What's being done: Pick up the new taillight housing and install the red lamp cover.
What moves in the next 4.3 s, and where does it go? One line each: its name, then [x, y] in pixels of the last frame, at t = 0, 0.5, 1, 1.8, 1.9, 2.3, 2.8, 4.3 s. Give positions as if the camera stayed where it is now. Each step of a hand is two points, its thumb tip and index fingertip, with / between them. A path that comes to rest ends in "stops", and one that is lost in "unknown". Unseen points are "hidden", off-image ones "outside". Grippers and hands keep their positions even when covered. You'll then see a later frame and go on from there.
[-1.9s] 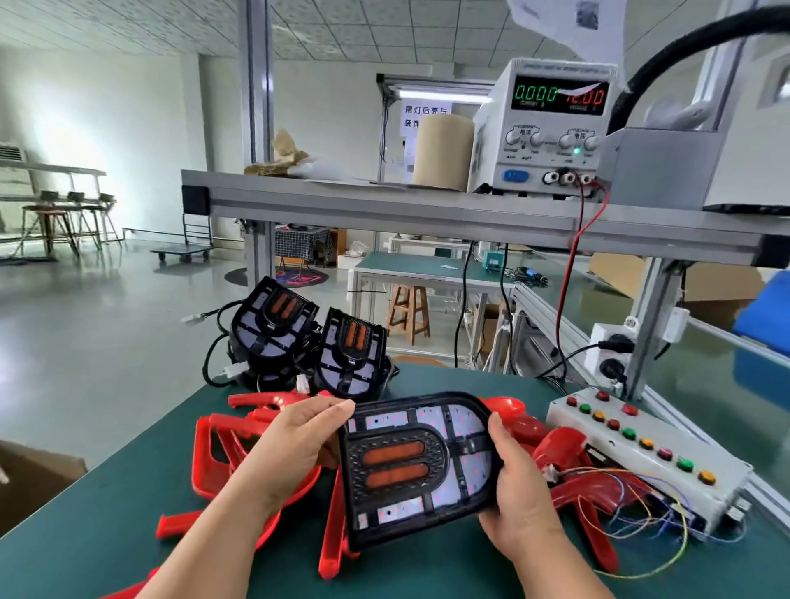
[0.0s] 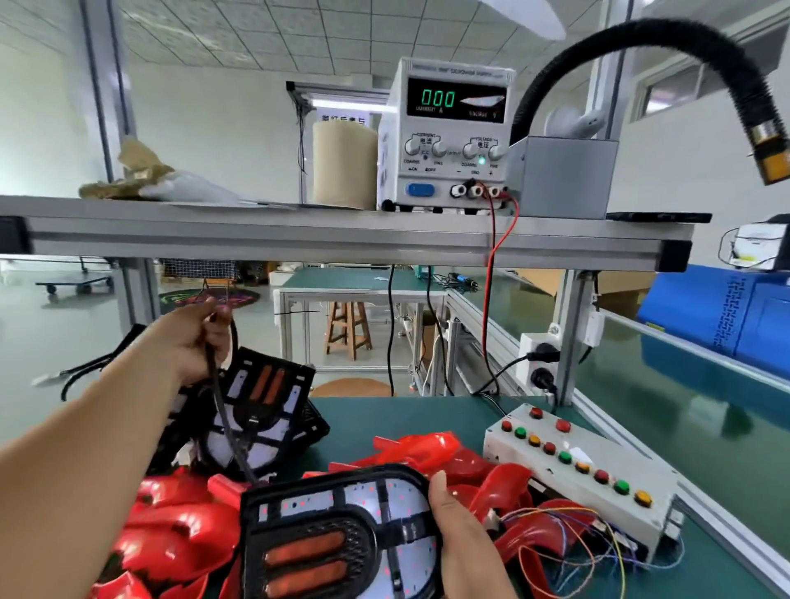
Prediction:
black taillight housing: [339, 543] [344, 564] [339, 571] [340, 581] [339, 582] [339, 578] [352, 544] outside
black power cord with white plug: [220, 395] [95, 417] [88, 409] outside outside outside hidden hidden
left hand: [228, 304]/[229, 308] [131, 339]/[151, 331] [86, 348]/[117, 335] [131, 404]/[130, 431] [102, 413]/[154, 400] [25, 395]/[21, 435] [185, 461]/[190, 481] [148, 580]/[170, 566]
right hand: [430, 473]/[398, 490] [427, 467]/[381, 486] [428, 471]/[379, 489] [425, 470]/[374, 498] [424, 470]/[374, 498] [423, 471]/[374, 505] [429, 457]/[393, 495] [539, 566]/[484, 588]

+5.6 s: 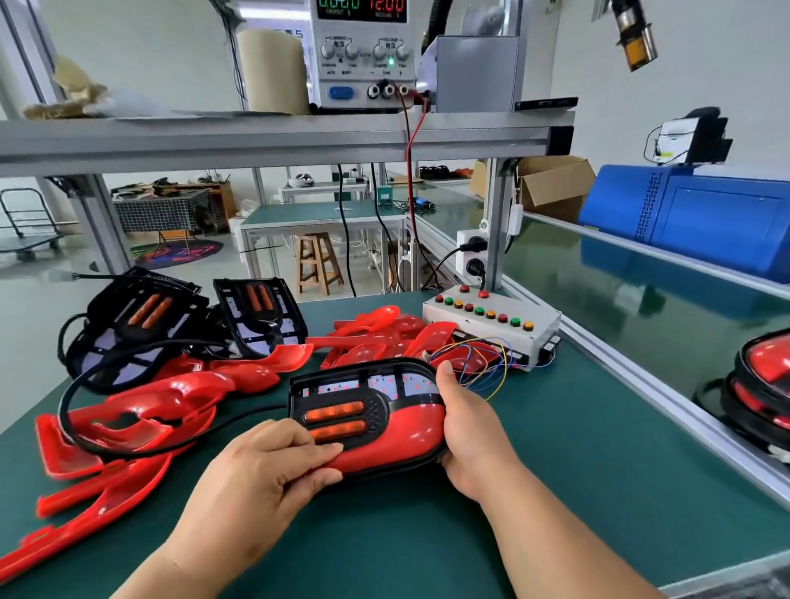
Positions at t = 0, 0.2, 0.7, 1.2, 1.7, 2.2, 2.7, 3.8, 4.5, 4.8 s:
black taillight housing: [368, 417] [367, 417] [363, 415] [365, 385] [361, 393] [359, 400] [359, 401] [356, 390] [352, 389] [359, 375]
red lamp cover: [389, 445] [388, 443] [369, 442] [364, 411] [365, 422] [365, 425] [366, 424] [364, 422] [358, 426] [361, 411]
left hand: [340, 465]/[344, 447] [342, 469]/[344, 451] [315, 455]/[297, 417] [279, 412]/[312, 405] [283, 435]/[294, 426] [290, 435]/[302, 434] [286, 422]/[302, 433] [295, 427]/[316, 406] [287, 430]/[302, 391] [290, 418]/[302, 377]
right hand: [437, 357]/[403, 382] [433, 354]/[398, 385] [399, 417]/[393, 400] [403, 397]/[392, 377] [398, 401]/[391, 375] [403, 395]/[389, 379] [427, 364]/[394, 376] [412, 363]/[393, 364] [396, 412]/[389, 375] [405, 396]/[394, 364]

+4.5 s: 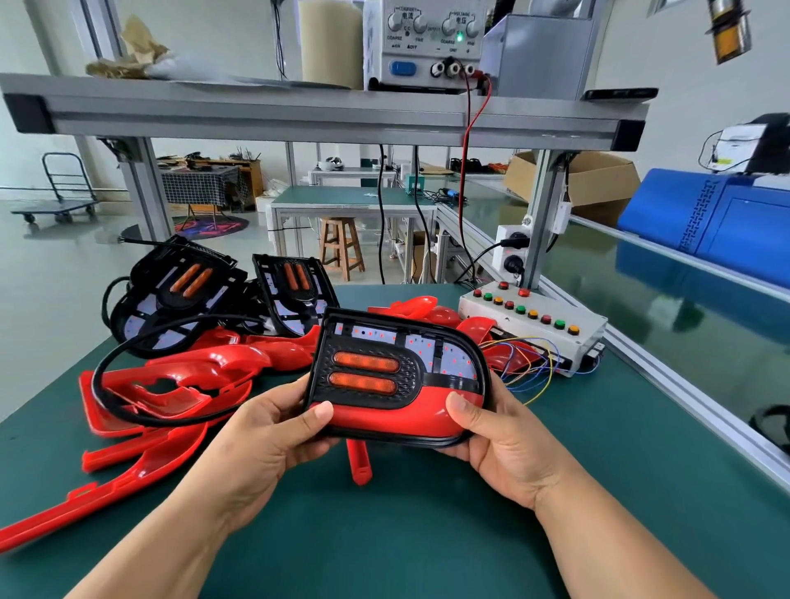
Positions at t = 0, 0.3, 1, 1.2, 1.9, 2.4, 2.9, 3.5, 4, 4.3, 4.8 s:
black taillight housing: [397, 378] [406, 364] [429, 333] [432, 332] [429, 338] [385, 416] [389, 420] [419, 412] [390, 417] stops
red lamp cover: [401, 416] [406, 400] [423, 362] [426, 362] [422, 367] [391, 447] [395, 445] [422, 440] [396, 445] stops
red lamp cover: hidden hidden [365, 383] [358, 378] [293, 357] [300, 339] [361, 332] hidden hidden hidden hidden
left hand: [331, 412]/[347, 374] [337, 401]/[346, 360] [317, 416]/[338, 384] [397, 421]/[420, 381] [279, 392]/[302, 312] [289, 351]/[292, 310] [356, 328]/[360, 315] [443, 356]/[436, 345] [405, 345]/[421, 328] [225, 301]/[248, 293] [216, 355]/[238, 333]
right hand: [441, 406]/[432, 367] [452, 390]/[439, 356] [485, 358]/[469, 344] [488, 359]/[468, 343] [477, 365]/[465, 342] [422, 407]/[424, 379] [428, 405]/[431, 398] [438, 404]/[433, 387] [435, 405]/[431, 388] [437, 412]/[427, 390] [435, 419]/[426, 394]

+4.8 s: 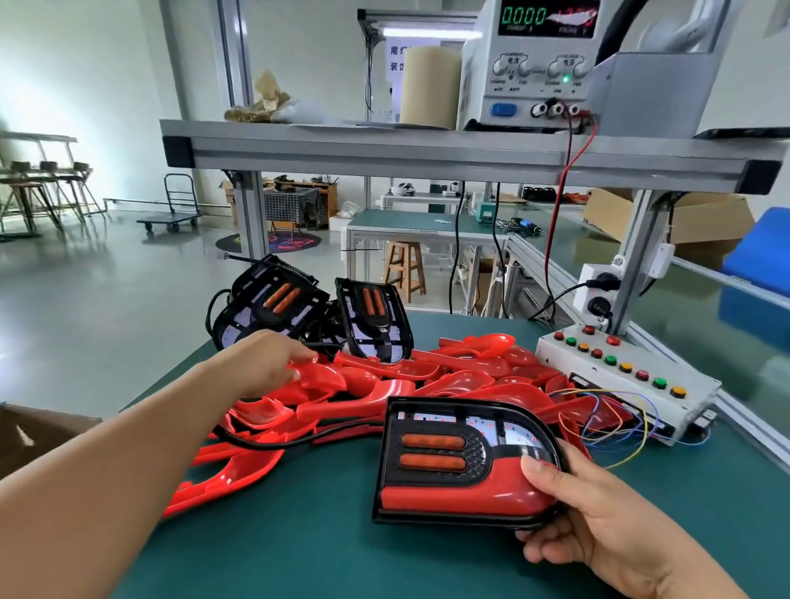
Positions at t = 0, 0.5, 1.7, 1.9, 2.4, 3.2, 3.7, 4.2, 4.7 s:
black taillight housing: [469, 462] [462, 463] [457, 469] [460, 461] [471, 472] [473, 447] [439, 422] [450, 421] [449, 428]
red lamp cover: [472, 497] [466, 497] [460, 503] [464, 499] [476, 515] [481, 495] [445, 463] [456, 463] [455, 470]
red lamp cover: [290, 383] [307, 368] [502, 424] [507, 420] [506, 424] [488, 401] [444, 377] [459, 379] [456, 384]
left hand: [297, 372]/[317, 352] [300, 361]/[313, 343] [489, 423]/[496, 400] [486, 418]/[496, 396] [513, 434]/[515, 381] [419, 379]/[433, 377] [377, 357]/[392, 357] [402, 361]/[407, 360] [411, 358]/[408, 362]
right hand: [520, 477]/[505, 444] [518, 472]/[509, 447] [527, 477]/[509, 436] [512, 479]/[515, 427] [545, 416]/[522, 422] [537, 401]/[522, 389] [486, 369]/[478, 374] [498, 371]/[494, 369] [494, 373]/[485, 372]

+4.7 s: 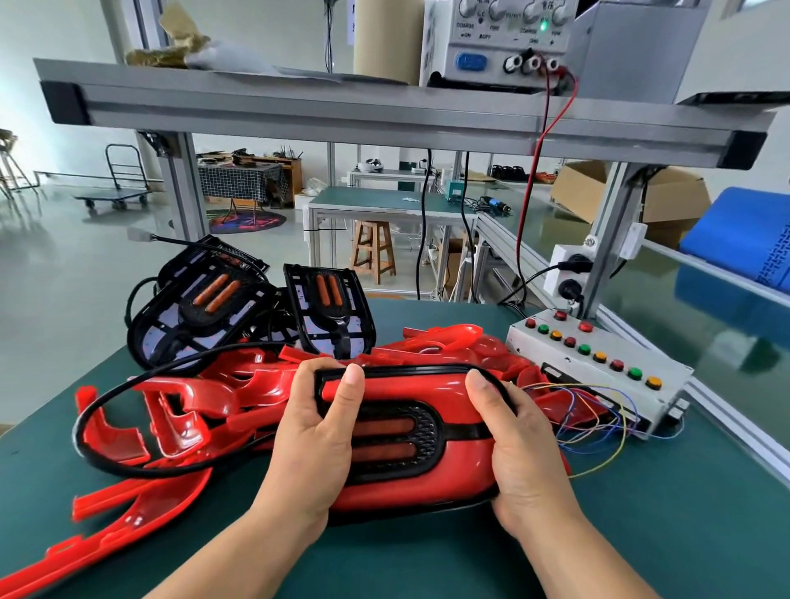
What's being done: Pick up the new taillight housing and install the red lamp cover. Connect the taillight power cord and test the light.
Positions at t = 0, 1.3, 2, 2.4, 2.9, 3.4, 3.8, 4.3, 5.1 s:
black taillight housing: [411, 438] [408, 438] [411, 432] [427, 457] [429, 494] stops
red lamp cover: [417, 489] [415, 482] [419, 475] [435, 505] [435, 540] stops
red lamp cover: [417, 392] [415, 388] [420, 383] [437, 404] [442, 440] stops
black power cord with white plug: [79, 429] [79, 429] [79, 429] [79, 429] [79, 429] [154, 416] [173, 423] [78, 447] [211, 359]
white test connector with colored wires: hidden hidden hidden hidden hidden hidden [534, 374] [518, 365] [498, 360]
left hand: [361, 364]/[360, 367] [329, 362]/[364, 363] [323, 346]/[398, 389] [346, 380]/[380, 388] [369, 410]/[380, 426] [263, 314]/[270, 311] [271, 335]/[280, 334] [263, 226]/[260, 210] [464, 350]/[468, 345]
right hand: [461, 378]/[451, 373] [470, 382]/[451, 384] [502, 358]/[454, 374] [500, 364]/[469, 385] [489, 406]/[522, 467] [505, 393]/[509, 449] [545, 372]/[545, 393] [543, 363]/[545, 369] [516, 358]/[513, 373]

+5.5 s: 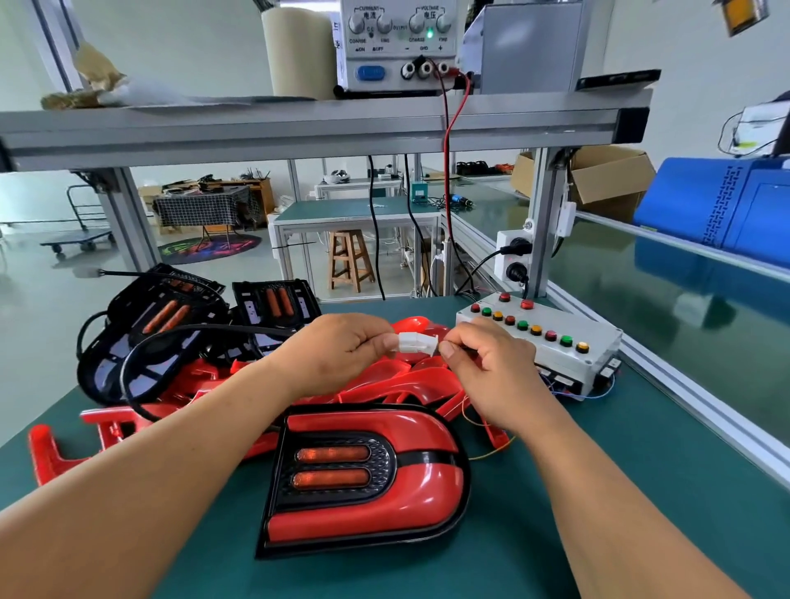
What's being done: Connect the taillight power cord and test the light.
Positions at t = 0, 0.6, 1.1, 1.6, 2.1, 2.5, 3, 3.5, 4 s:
black power cord with white plug: [138, 353] [134, 343] [148, 352] [174, 353] [167, 356] [149, 329] stops
white test connector with colored wires: [426, 345] [424, 350] [436, 330] [427, 340] [419, 345] [422, 374] stops
left hand: [398, 334]/[386, 360] [405, 345]/[418, 331] [397, 321]/[409, 327] [401, 317]/[380, 352] [409, 319]/[384, 352] [308, 433]/[310, 347] [305, 564]/[289, 374] [313, 524]/[277, 357] [315, 521]/[277, 356]
right hand: [439, 342]/[440, 354] [436, 347]/[439, 359] [449, 330]/[448, 349] [439, 340]/[440, 353] [431, 341]/[431, 355] [447, 346]/[455, 347] [427, 337]/[462, 319] stops

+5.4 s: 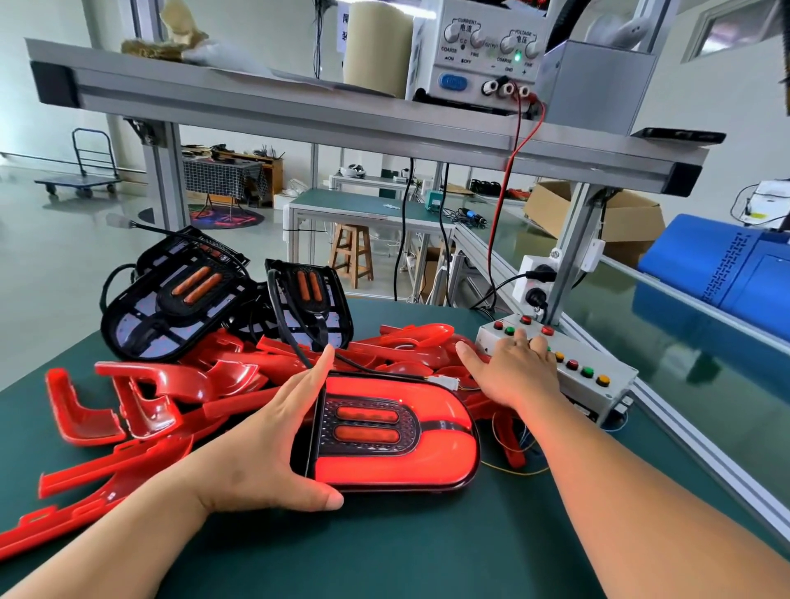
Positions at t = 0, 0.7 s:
right hand: [460, 345]/[507, 341] [492, 350]/[525, 348]

